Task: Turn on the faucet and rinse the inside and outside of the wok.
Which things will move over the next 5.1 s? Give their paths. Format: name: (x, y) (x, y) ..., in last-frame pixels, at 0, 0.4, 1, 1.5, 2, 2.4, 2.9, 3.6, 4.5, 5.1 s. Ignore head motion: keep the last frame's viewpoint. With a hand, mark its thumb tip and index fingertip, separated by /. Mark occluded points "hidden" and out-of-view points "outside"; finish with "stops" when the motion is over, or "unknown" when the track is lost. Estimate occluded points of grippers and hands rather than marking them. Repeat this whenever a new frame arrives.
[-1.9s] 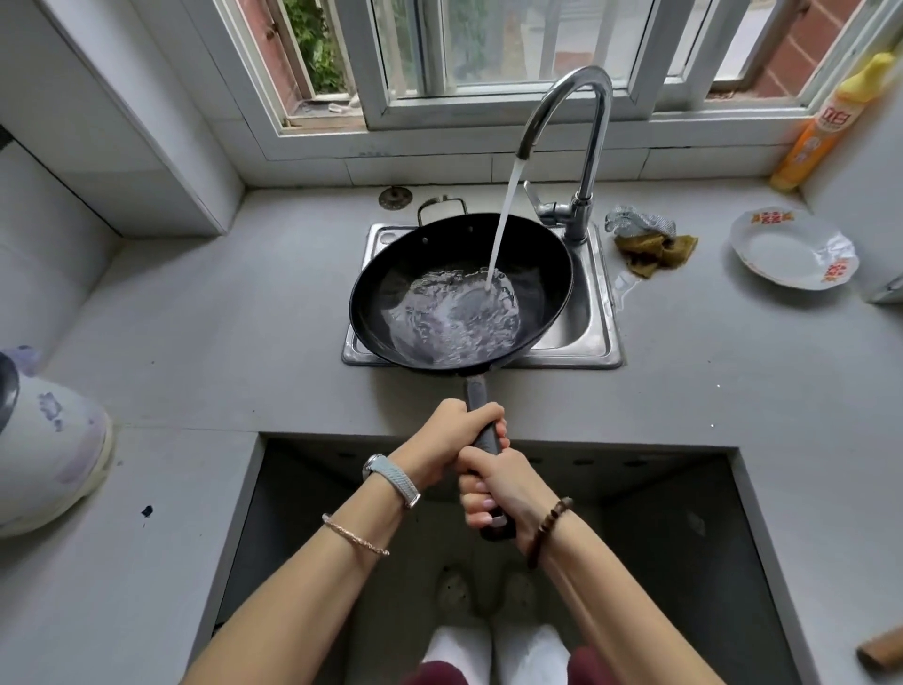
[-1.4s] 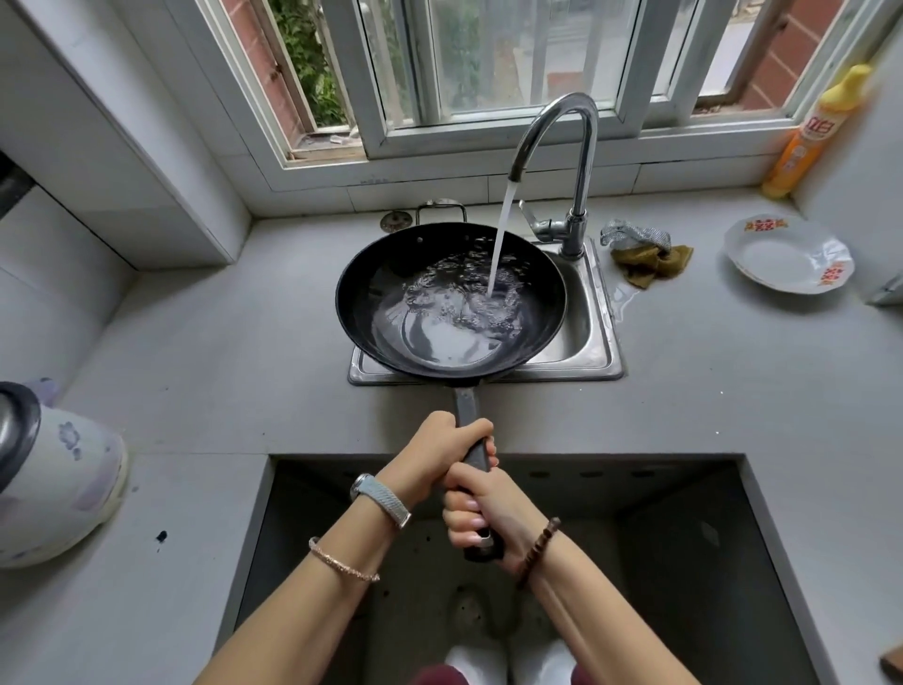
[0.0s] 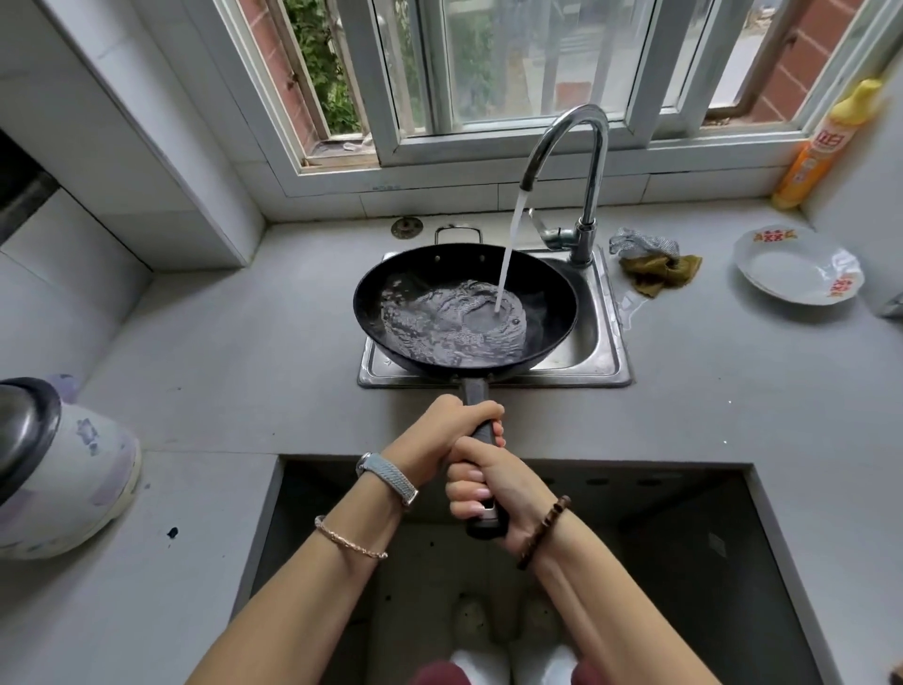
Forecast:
black wok with long handle: (466, 311) (419, 313) (360, 263) (328, 195) (377, 187) (380, 163) (375, 149) (369, 150) (391, 201) (381, 208)
left hand: (502, 414)/(495, 424) (465, 402)/(455, 423) (409, 365)/(385, 389) (409, 337)/(397, 352) (415, 340)/(414, 358) (410, 326)/(412, 349) (407, 321)/(410, 347) (403, 326)/(404, 356) (422, 354)/(425, 380) (417, 356)/(417, 381)
right hand: (445, 454)/(471, 457) (417, 445)/(460, 439) unknown

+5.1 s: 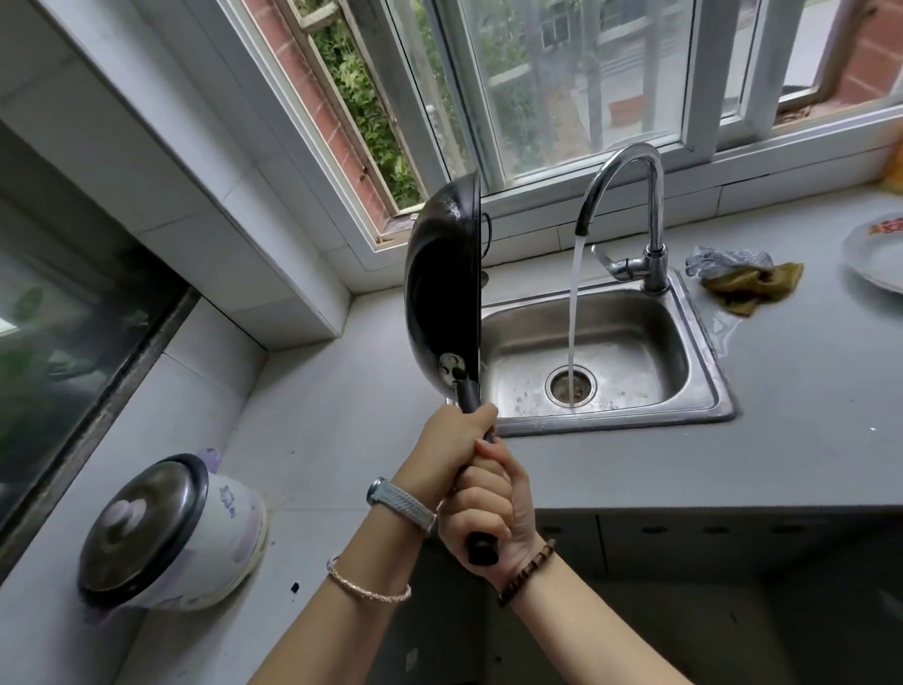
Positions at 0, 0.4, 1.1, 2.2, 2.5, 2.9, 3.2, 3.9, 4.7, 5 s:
black wok with long handle: (444, 285) (435, 263) (443, 289) (358, 368) (348, 372) (354, 374) (355, 371) stops
left hand: (492, 415)/(495, 440) (487, 404)/(494, 429) (501, 419)/(509, 442) (437, 441)/(430, 459) (413, 446)/(405, 460) (409, 438)/(400, 449) (408, 434)/(399, 442) (398, 429)/(391, 451) (320, 472)/(311, 462) (227, 533)/(216, 514)

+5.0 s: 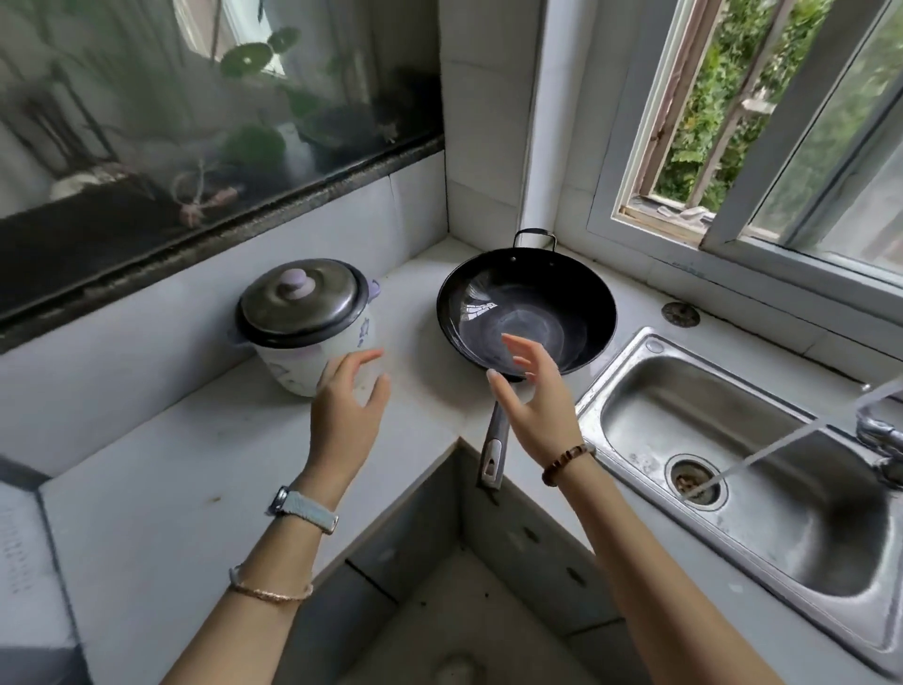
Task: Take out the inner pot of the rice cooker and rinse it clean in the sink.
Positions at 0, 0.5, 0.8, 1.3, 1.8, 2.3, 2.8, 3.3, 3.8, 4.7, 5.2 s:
metal rice cooker lid with purple knob: (299, 295) (299, 295) (299, 295) (287, 290) (286, 291) (266, 277) (234, 405) (260, 492) (266, 501) (278, 491) (278, 491)
dark rice cooker inner pot: hidden hidden hidden hidden hidden (247, 289) (247, 289) (247, 289) (247, 289) (247, 289) (279, 279)
left hand: (381, 376)/(382, 354) (241, 356)/(238, 335) (208, 341)/(204, 320) (213, 353)/(208, 335) (199, 366)/(194, 348) (173, 379)/(168, 359) (130, 462)/(122, 442) (122, 521)/(115, 498) (145, 498)/(139, 477) (222, 308)/(214, 298) (233, 313)/(227, 315)
right hand: (489, 373)/(502, 338) (358, 321)/(368, 292) (310, 297)/(316, 273) (280, 283)/(287, 269) (280, 273)/(286, 256) (263, 259)/(268, 238) (226, 388)/(227, 366) (242, 488)/(242, 471) (254, 495)/(259, 480) (311, 300)/(314, 277) (352, 290)/(360, 280)

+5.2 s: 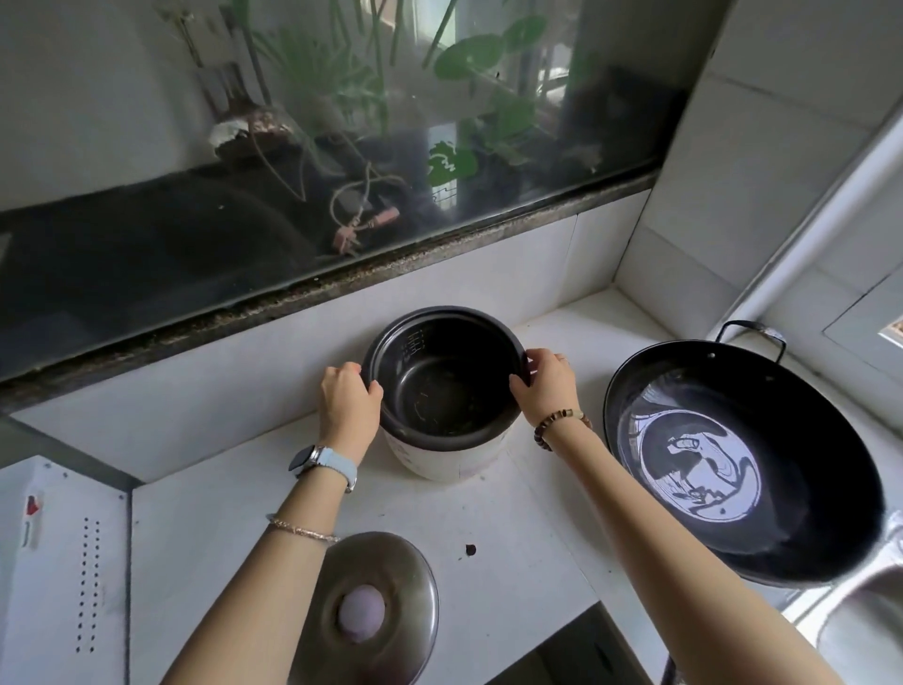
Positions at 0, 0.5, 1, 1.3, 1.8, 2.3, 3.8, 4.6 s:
dark rice cooker inner pot: (446, 377) (446, 365) (487, 347) (605, 384) outside outside outside outside
left hand: (370, 379)/(362, 375) (365, 366)/(364, 374) (381, 331)/(382, 341) (462, 332)/(457, 346) (731, 471)/(721, 465) outside outside outside
right hand: (513, 378)/(522, 361) (528, 364)/(530, 369) (585, 333)/(588, 348) (706, 369)/(700, 380) outside outside outside outside

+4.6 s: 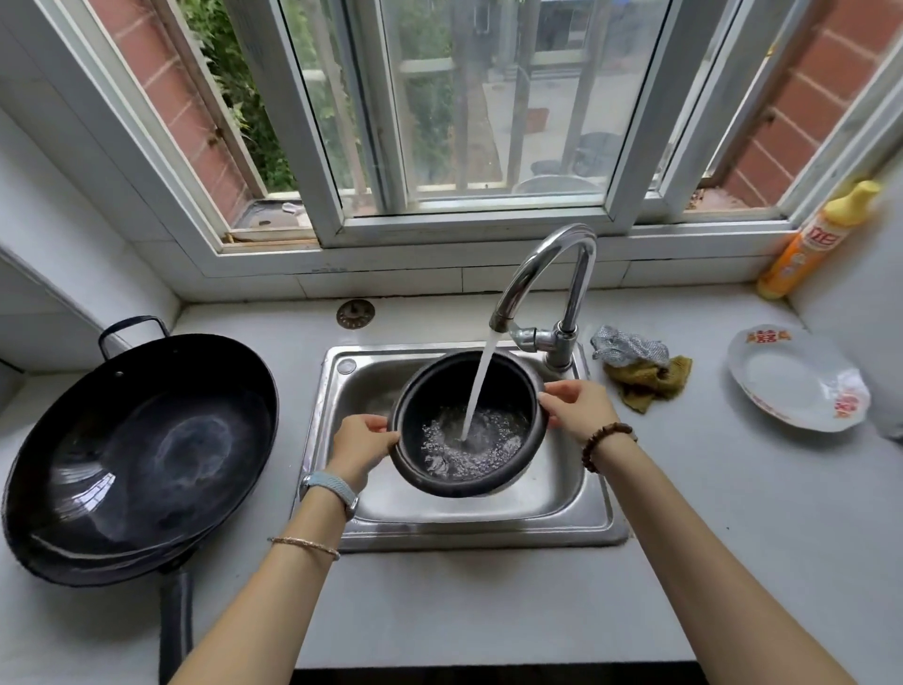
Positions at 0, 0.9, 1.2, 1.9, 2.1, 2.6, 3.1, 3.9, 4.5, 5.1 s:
dark rice cooker inner pot: (468, 422) (465, 410) (475, 427) (471, 407) (468, 394) (450, 370) (426, 357) (422, 427) (379, 426) (354, 399)
left hand: (400, 442)/(397, 435) (394, 423)/(386, 403) (406, 446)/(402, 434) (405, 397)/(395, 376) (401, 396)/(390, 376) (388, 391)/(373, 379) (369, 387)/(354, 373) (379, 390)/(365, 373) (377, 354)/(367, 344) (393, 305)/(383, 304)
right hand: (541, 397)/(540, 393) (535, 415)/(541, 404) (542, 407)/(547, 400) (541, 433)/(549, 425) (538, 417)/(546, 406) (515, 384)/(523, 370) (494, 368)/(499, 354) (481, 460)/(485, 447) (436, 485)/(437, 476) (389, 476)/(388, 465)

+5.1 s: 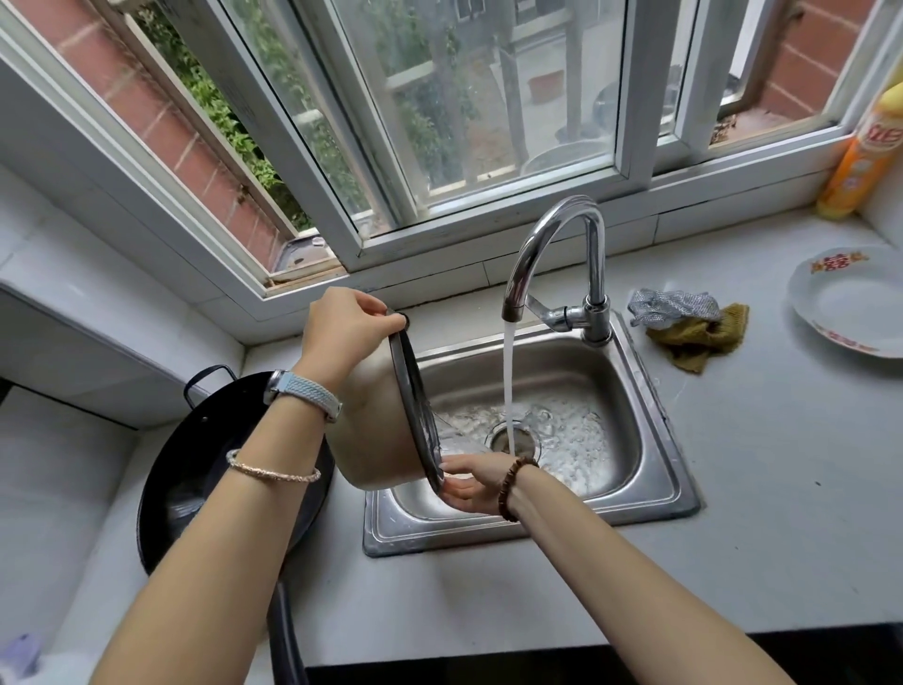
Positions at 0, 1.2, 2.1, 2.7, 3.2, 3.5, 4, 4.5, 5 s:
dark rice cooker inner pot: (387, 410) (536, 467) (560, 385) (483, 373) (445, 395) (448, 425) (439, 448) (386, 443) (370, 431)
left hand: (404, 316)/(394, 317) (459, 442)/(448, 451) (502, 417)/(496, 406) (421, 389)/(414, 376) (389, 380)/(380, 368) (390, 399)/(381, 391) (387, 408)/(375, 402) (370, 376)/(359, 369) (381, 341)/(371, 340)
right hand: (436, 476)/(433, 466) (613, 429)/(622, 434) (618, 364)/(625, 341) (550, 378)/(556, 358) (517, 406)/(517, 397) (515, 440)/(521, 435) (510, 470)/(516, 464) (454, 493)/(453, 475) (434, 495)/(424, 483)

